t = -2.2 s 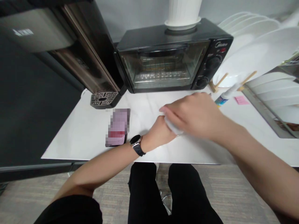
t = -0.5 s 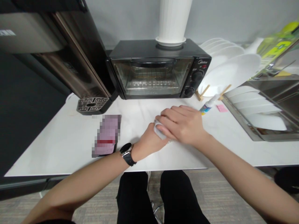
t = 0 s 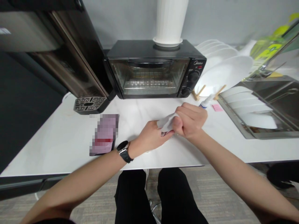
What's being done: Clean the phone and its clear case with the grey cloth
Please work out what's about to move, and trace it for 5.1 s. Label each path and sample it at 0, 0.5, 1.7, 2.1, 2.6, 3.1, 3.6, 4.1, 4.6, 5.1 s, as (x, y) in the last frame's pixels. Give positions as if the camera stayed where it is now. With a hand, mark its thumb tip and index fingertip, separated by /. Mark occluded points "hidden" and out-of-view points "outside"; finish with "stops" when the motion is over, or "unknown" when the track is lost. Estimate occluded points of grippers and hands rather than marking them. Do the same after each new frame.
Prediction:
grey cloth: (167, 123) (173, 134) (164, 132) (171, 133) (169, 135) (169, 134) (169, 140) (168, 141) (168, 143) (165, 142)
black smartphone: (164, 133) (163, 135) (150, 142) (158, 140) (158, 141) (159, 140) (161, 139) (162, 140) (165, 140) (166, 139)
left hand: (172, 130)/(172, 128) (166, 141)/(161, 128) (155, 148)/(144, 121) (157, 149)/(144, 121) (159, 150)/(145, 121) (161, 151)/(147, 122) (160, 154)/(150, 124) stops
right hand: (172, 118)/(176, 126) (180, 128)/(170, 125) (152, 151)/(154, 132) (163, 149)/(164, 130) (163, 150)/(163, 132) (164, 147)/(164, 131) (166, 155)/(163, 138) (166, 156)/(163, 139) (165, 161)/(162, 143) (163, 165)/(160, 144)

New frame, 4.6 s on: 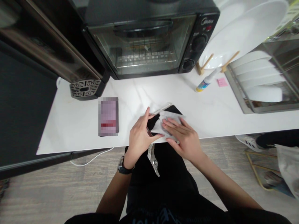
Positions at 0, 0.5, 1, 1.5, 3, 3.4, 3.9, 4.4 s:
grey cloth: (166, 123) (164, 123) (163, 127) (161, 126) (160, 126) (162, 119) (163, 118) (168, 117)
right hand: (164, 138)/(161, 123) (162, 141)/(159, 124) (161, 143)/(157, 127) (158, 144)/(155, 126) (153, 150)/(152, 130) (149, 143)/(153, 121) (150, 139)/(154, 120) (154, 135)/(157, 117)

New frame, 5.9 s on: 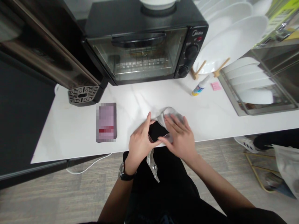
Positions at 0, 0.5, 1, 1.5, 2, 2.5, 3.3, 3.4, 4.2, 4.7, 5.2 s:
grey cloth: (170, 118) (171, 119) (171, 120) (172, 119) (173, 120) (171, 119) (161, 132) (171, 127) (157, 129) stops
black smartphone: (162, 129) (162, 129) (161, 129) (161, 129) (161, 129) (161, 128) (167, 122) (162, 124) (167, 122) stops
left hand: (162, 137)/(149, 113) (162, 138)/(150, 113) (163, 139)/(151, 113) (162, 138)/(151, 113) (161, 137)/(151, 113) (161, 136)/(151, 113) (156, 134)/(151, 114) (160, 136)/(151, 114) (153, 132)/(150, 114) (155, 134)/(150, 114) (155, 133)/(151, 114)
right hand: (158, 140)/(160, 122) (162, 136)/(163, 119) (164, 138)/(164, 120) (163, 135)/(165, 121) (164, 135)/(165, 120) (164, 132)/(165, 119) (158, 150)/(154, 134) (168, 140)/(165, 125) (148, 152)/(147, 136) (150, 149)/(149, 131) (151, 150)/(149, 130)

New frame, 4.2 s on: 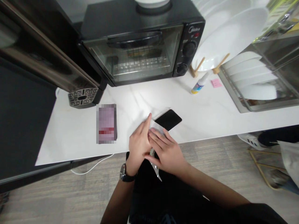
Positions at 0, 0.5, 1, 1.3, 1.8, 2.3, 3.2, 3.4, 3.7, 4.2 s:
grey cloth: (156, 129) (157, 126) (157, 127) (175, 116) (180, 91) stops
black smartphone: (166, 121) (167, 121) (167, 122) (162, 125) (163, 127) (192, 133) (148, 123) (153, 124) (157, 124) (158, 125)
clear phone case: (162, 113) (162, 113) (162, 113) (162, 113) (162, 113) (162, 113) (167, 122) (172, 119) (175, 120) (177, 120)
left hand: (153, 132)/(150, 114) (155, 133)/(150, 114) (155, 133)/(150, 114) (160, 136)/(151, 113) (156, 136)/(155, 119) (189, 152)/(200, 143) (145, 136)/(142, 114) (146, 136)/(148, 114) (149, 135)/(155, 116) (153, 136)/(155, 118)
right hand: (148, 152)/(147, 136) (150, 149)/(149, 131) (151, 150)/(149, 129) (185, 116)/(176, 109) (180, 124)/(181, 107) (193, 141)/(186, 134) (176, 121)/(173, 113) (172, 126)/(171, 104) (170, 130)/(164, 108) (171, 131)/(164, 110)

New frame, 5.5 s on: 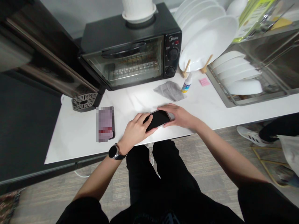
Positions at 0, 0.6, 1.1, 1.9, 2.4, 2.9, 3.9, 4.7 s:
grey cloth: (170, 91) (170, 91) (170, 91) (146, 121) (152, 108) (149, 123) (169, 127) (163, 136)
black smartphone: (156, 120) (159, 119) (158, 120) (152, 113) (147, 121) (152, 113) (155, 116) (149, 101)
clear phone case: (164, 118) (159, 121) (159, 122) (151, 115) (146, 122) (151, 114) (155, 116) (150, 102)
left hand: (156, 128)/(153, 116) (157, 126)/(157, 111) (157, 128)/(155, 111) (152, 128)/(136, 112) (154, 129)/(136, 113) (153, 129)/(137, 113) (154, 130)/(152, 119) (161, 131)/(157, 131)
right hand: (163, 128)/(156, 109) (161, 126)/(155, 110) (160, 127)/(154, 110) (150, 137)/(142, 124) (151, 135)/(144, 118) (154, 140)/(144, 121) (180, 129)/(173, 125) (170, 126)/(167, 131)

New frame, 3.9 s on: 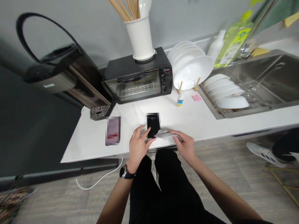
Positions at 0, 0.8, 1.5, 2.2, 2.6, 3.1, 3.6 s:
grey cloth: (164, 134) (158, 142) (152, 128) (153, 132) (154, 137) (153, 133) (157, 133)
black smartphone: (153, 124) (149, 113) stops
clear phone case: (153, 125) (149, 114) stops
left hand: (153, 138)/(151, 127) (156, 136)/(154, 137) (148, 128)/(148, 129) (147, 139)/(150, 132) (151, 152)/(153, 138) (153, 126)/(154, 118) (156, 148)/(161, 133)
right hand: (173, 136)/(168, 133) (164, 132)/(163, 138) (164, 126)/(163, 124) (164, 130)/(161, 126) (165, 144)/(159, 135) (156, 128)/(153, 120) (179, 109)/(182, 103)

